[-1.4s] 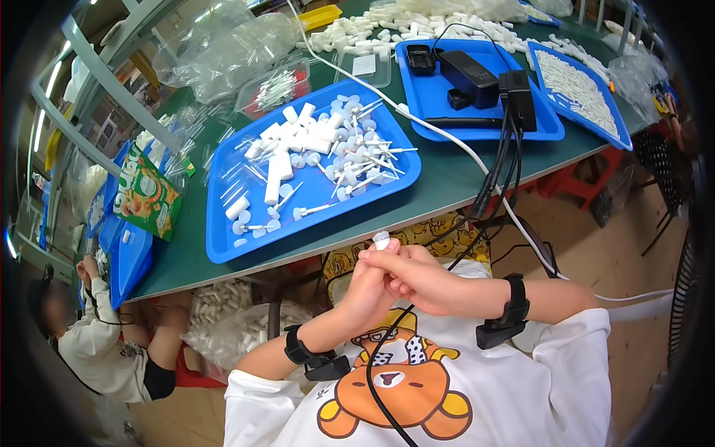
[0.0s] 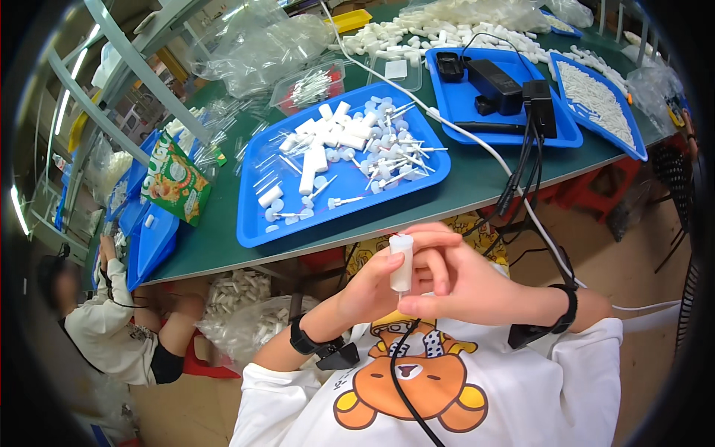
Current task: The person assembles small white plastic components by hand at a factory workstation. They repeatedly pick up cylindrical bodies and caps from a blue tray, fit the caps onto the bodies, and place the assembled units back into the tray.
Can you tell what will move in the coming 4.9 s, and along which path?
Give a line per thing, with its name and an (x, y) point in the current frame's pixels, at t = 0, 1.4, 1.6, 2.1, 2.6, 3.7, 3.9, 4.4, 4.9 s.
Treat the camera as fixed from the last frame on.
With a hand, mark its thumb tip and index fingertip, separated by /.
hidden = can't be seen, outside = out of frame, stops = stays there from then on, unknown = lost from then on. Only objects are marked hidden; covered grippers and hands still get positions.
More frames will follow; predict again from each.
assembled white cartridge with cap: (401, 263) (395, 305) (392, 306) (192, 288) hidden hidden hidden hidden hidden
white cylindrical body: (320, 159) (320, 159) (320, 159) (320, 159) (320, 159) (320, 159) (320, 159) (298, 140) (276, 121)
left hand: (399, 253)/(457, 237) (389, 298)/(447, 294) (386, 299)/(440, 294) (184, 283)/(193, 284) (205, 315)/(206, 314) (159, 149)/(180, 135) (197, 134)/(215, 121) (302, 126)/(294, 113) (272, 119)/(273, 119)
right hand: (402, 311)/(401, 238) (401, 326)/(411, 272) (399, 323)/(408, 270) (465, 279)/(448, 242) (447, 290)/(426, 271) (329, 150)/(314, 151) (331, 149)/(316, 150) (323, 153)/(313, 149) (276, 131)/(292, 131)

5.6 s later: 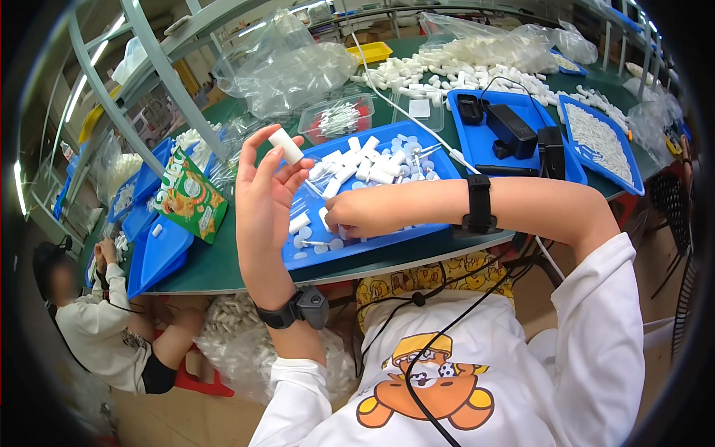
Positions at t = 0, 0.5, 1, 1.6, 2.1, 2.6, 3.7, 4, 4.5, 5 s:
white cylindrical body: (286, 146) (308, 159) (439, 229) (448, 238) (457, 251) (462, 260) (478, 213) (484, 213) (485, 232) (477, 225)
translucent cap with stem and wires: (381, 207) (425, 182) (507, 222) (483, 228) (473, 229) (468, 241) (491, 190) (498, 188) (496, 208) (490, 209)
left hand: (274, 145)/(275, 128) (290, 146)/(300, 129) (441, 223)/(447, 191) (457, 228)/(461, 203) (462, 244)/(469, 211) (467, 257)/(459, 197) (465, 263)/(451, 207) (460, 253)/(458, 213) (462, 268)/(466, 229) (468, 245)/(459, 220)
right hand: (351, 237)/(339, 233) (435, 186)/(416, 176) (504, 243)/(495, 199) (476, 250)/(480, 210) (466, 249)/(478, 214) (476, 245)/(465, 230) (499, 191)/(487, 180) (511, 181)/(485, 167) (509, 205)/(486, 188) (494, 233)/(478, 197)

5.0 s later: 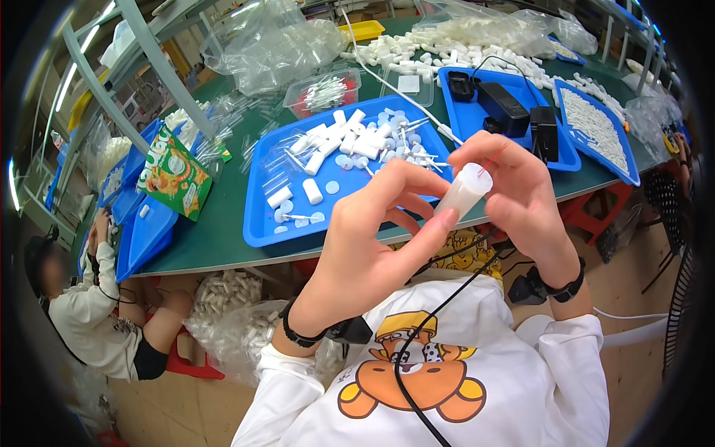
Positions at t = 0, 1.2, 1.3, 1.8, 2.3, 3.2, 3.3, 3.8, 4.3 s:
white cylindrical body: (461, 197) (497, 162) (494, 161) (484, 166) (487, 167) (502, 197) (490, 203) (484, 212) (456, 214)
translucent cap with stem and wires: (475, 179) (520, 142) (517, 141) (505, 146) (510, 147) (537, 171) (525, 181) (518, 193) (486, 192)
left hand: (450, 218)/(441, 190) (275, 178)/(273, 179) (289, 178)/(286, 172) (318, 179)/(311, 171) (331, 146)/(321, 126) (449, 236)/(469, 191) (458, 241)/(470, 193) (475, 246)/(467, 224) (465, 243)/(460, 201)
right hand: (478, 204)/(461, 164) (498, 152)/(494, 145) (496, 154)/(493, 145) (483, 164)/(483, 149) (488, 167)/(485, 150) (515, 204)/(505, 177) (496, 215)/(494, 183) (491, 221)/(487, 191) (473, 225)/(449, 201)

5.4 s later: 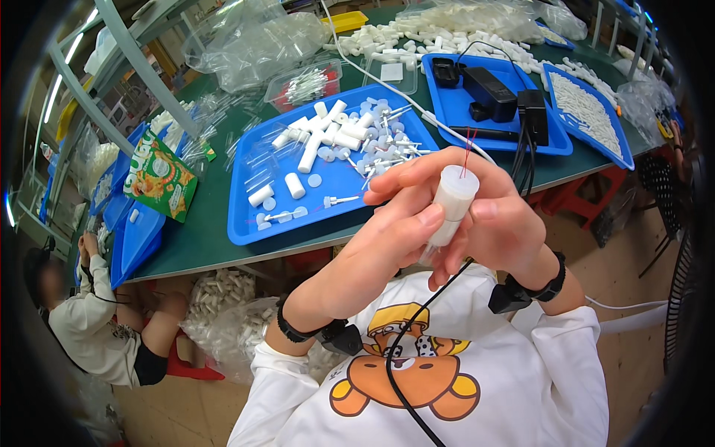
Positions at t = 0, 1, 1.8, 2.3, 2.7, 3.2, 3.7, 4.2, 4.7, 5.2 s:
white cylindrical body: (449, 212) (428, 212) (414, 219) (407, 221) (401, 215) (442, 214) (463, 229) (451, 232) (446, 231) (444, 231)
translucent cap with stem and wires: (458, 183) (434, 182) (421, 192) (417, 195) (406, 189) (443, 192) (464, 219) (450, 222) (446, 222) (444, 220)
clear plastic tube: (439, 234) (425, 224) (412, 226) (405, 226) (399, 219) (442, 217) (463, 230) (451, 233) (446, 232) (444, 231)
left hand: (435, 197)/(466, 191) (423, 194)/(451, 212) (409, 204)/(439, 204) (392, 189)/(436, 208) (387, 171)/(424, 201) (459, 202)/(466, 215) (477, 228)/(478, 241) (459, 225)/(467, 239) (446, 227)/(464, 239) (459, 218)/(462, 229)
right hand: (462, 201)/(398, 179) (448, 202)/(457, 174) (444, 204)/(441, 190) (431, 206)/(431, 191) (435, 203)/(423, 189) (461, 142)/(433, 178) (453, 221)/(451, 229) (433, 239)/(443, 241) (430, 234)/(439, 236) (427, 229)/(433, 235)

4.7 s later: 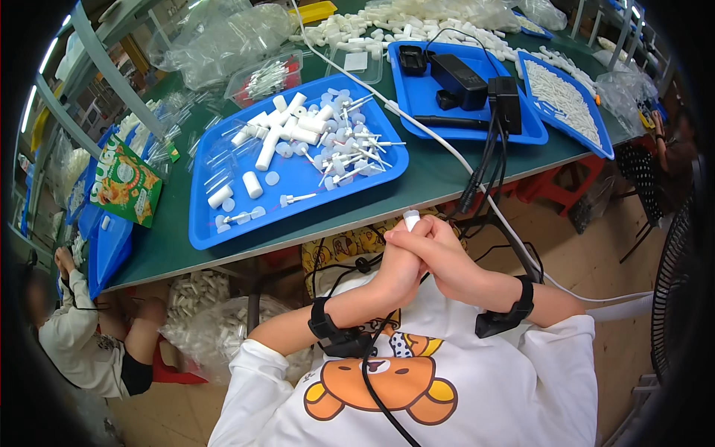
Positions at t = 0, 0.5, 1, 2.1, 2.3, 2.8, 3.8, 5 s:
white cylindrical body: (412, 226) (409, 226) (410, 225) (415, 236) (404, 239) (412, 252) (418, 286) (434, 277)
translucent cap with stem and wires: (411, 216) (408, 215) (410, 213) (414, 219) (403, 221) (412, 225) (416, 256) (439, 247)
clear plastic tube: (412, 227) (409, 226) (410, 225) (415, 238) (404, 241) (412, 255) (418, 289) (433, 280)
left hand: (412, 221)/(432, 233) (424, 212)/(429, 223) (427, 208)/(433, 220) (416, 224)/(427, 239) (398, 226)/(415, 243) (403, 234)/(425, 245) (421, 296)/(452, 229) (419, 281)/(444, 237)
right hand: (393, 230)/(405, 231) (390, 225)/(397, 230) (394, 224)/(402, 237) (394, 247)/(410, 216) (390, 262)/(408, 217) (399, 297)/(415, 201) (412, 314)/(430, 249) (423, 309)/(460, 242)

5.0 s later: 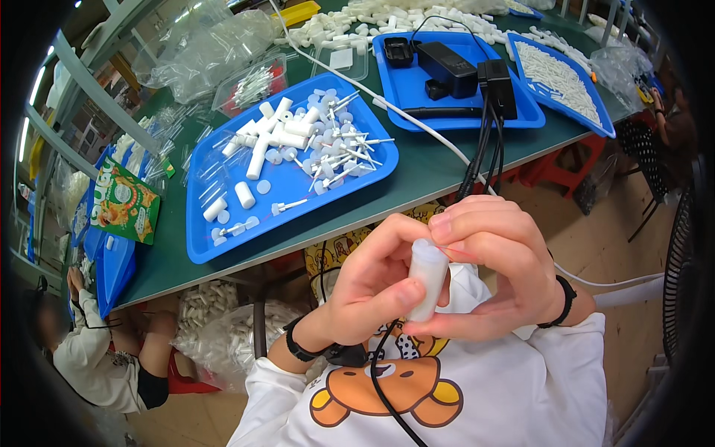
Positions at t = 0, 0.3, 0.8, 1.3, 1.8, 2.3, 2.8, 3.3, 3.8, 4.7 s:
white cylindrical body: (426, 284) (420, 278) (397, 251) (395, 244) (392, 255) (393, 242) (383, 224) (376, 225) (365, 214) (145, 324)
translucent cap with stem and wires: (429, 251) (416, 245) (358, 231) (353, 226) (350, 245) (352, 230) (349, 205) (349, 204) (345, 190) hidden
clear plastic tube: (425, 287) (421, 281) (401, 254) (398, 246) (397, 256) (397, 243) (387, 226) (379, 229) (368, 218) (145, 324)
left hand: (410, 289)/(435, 240) (408, 298)/(428, 238) (383, 265)/(387, 208) (384, 270)/(380, 212) (392, 282)/(377, 224) (397, 268)/(381, 207) (378, 252)/(365, 177) (390, 249)/(364, 201) (374, 224)/(357, 180) (136, 334)/(143, 313)
right hand: (417, 315)/(449, 247) (414, 316)/(452, 239) (440, 382)/(478, 343) (433, 390)/(470, 339) (423, 383)/(496, 344) (417, 370)/(492, 336) (430, 355)/(500, 331) (412, 347)/(477, 327) (414, 337)/(481, 324) (441, 302)/(478, 301)

